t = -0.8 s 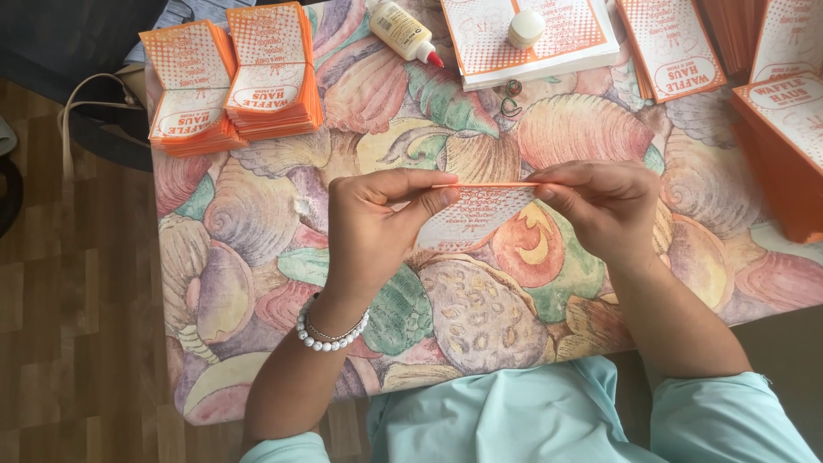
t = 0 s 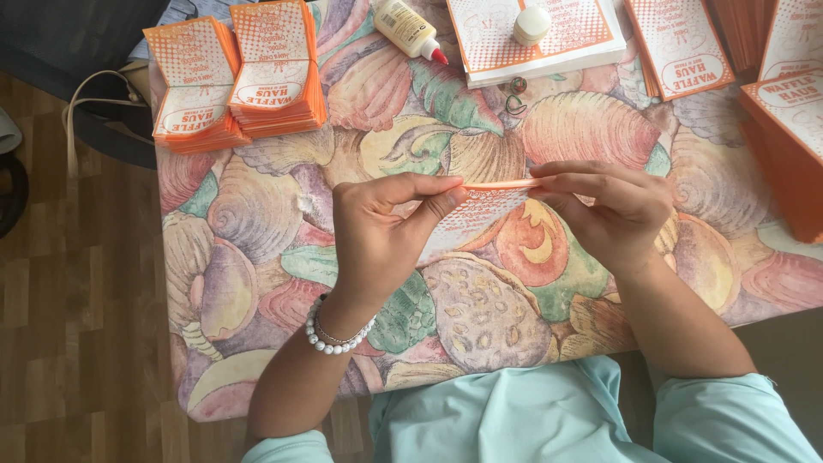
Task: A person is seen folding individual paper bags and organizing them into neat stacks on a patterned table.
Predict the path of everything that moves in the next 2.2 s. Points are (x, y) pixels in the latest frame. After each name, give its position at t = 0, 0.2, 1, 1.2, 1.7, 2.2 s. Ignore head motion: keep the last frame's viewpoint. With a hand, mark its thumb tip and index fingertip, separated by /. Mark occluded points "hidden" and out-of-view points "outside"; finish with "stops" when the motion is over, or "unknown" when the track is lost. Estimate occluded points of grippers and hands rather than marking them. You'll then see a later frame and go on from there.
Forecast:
orange and white printed paper bag: (478, 213) (495, 196) (482, 208) (485, 203) (515, 239) (472, 164)
left hand: (464, 190)/(460, 182) (467, 194)/(470, 189) (452, 184)/(449, 181) (451, 182)/(446, 181) (471, 183)/(468, 175) (436, 156)/(429, 163)
right hand: (533, 192)/(541, 188) (513, 208)/(525, 195) (544, 192)/(552, 185) (544, 193)/(550, 191) (559, 156)/(561, 159) (444, 194)/(455, 198)

